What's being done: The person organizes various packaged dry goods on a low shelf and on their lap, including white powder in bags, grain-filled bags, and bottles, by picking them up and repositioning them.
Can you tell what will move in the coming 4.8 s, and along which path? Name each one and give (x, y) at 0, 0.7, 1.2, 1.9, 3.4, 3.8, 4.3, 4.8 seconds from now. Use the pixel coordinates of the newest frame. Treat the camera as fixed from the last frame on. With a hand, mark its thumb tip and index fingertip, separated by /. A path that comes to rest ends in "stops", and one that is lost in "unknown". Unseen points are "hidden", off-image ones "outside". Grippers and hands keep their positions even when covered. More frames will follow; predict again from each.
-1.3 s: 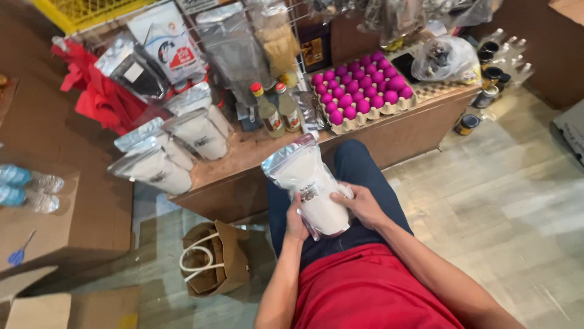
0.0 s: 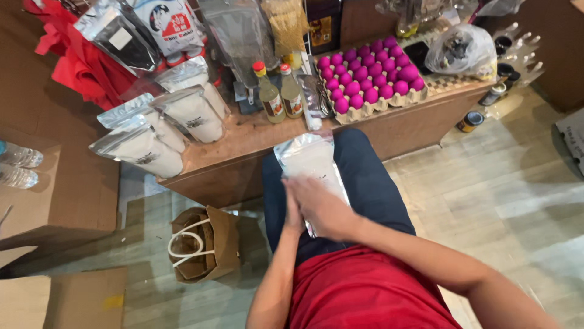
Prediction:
silver-backed pouch of white powder: (312, 181) (301, 182) (299, 184) (311, 183) (299, 188) (304, 192) (295, 193) (292, 190)
crumpled white tissue: hidden hidden (327, 179) (297, 206) (295, 175) (290, 146) (285, 161) (279, 179)
left hand: (290, 176)/(311, 172) (278, 176)/(303, 167) (269, 185)/(292, 172) (275, 184)/(307, 176) (277, 184)/(302, 186) (274, 187)/(298, 189) (258, 211)/(280, 212) (247, 225)/(269, 225)
right hand: (308, 209)/(298, 187) (314, 212)/(319, 182) (321, 221)/(325, 190) (306, 252)/(295, 221) (293, 226)/(285, 197) (279, 174)/(275, 154) (314, 212)/(313, 183) (286, 223)/(278, 197)

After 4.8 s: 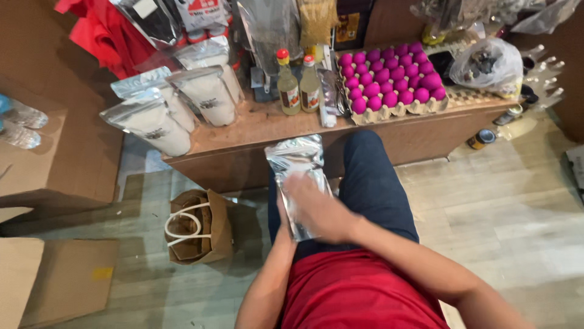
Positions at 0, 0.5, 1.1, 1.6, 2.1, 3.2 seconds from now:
silver-backed pouch of white powder: (301, 186) (307, 189) (301, 188) (307, 195) (307, 194) (205, 117)
crumpled white tissue: (293, 174) hidden hidden hidden (343, 218) (346, 211)
left hand: (252, 216)/(274, 219) (258, 209)/(280, 211) (272, 182)/(295, 184) (289, 182)/(315, 179) (308, 204)/(292, 185) (236, 136)/(199, 133)
right hand: (294, 219)/(290, 192) (313, 202)/(304, 180) (317, 198)/(321, 174) (325, 219)/(329, 185) (349, 230)/(338, 208) (353, 211)/(341, 202)

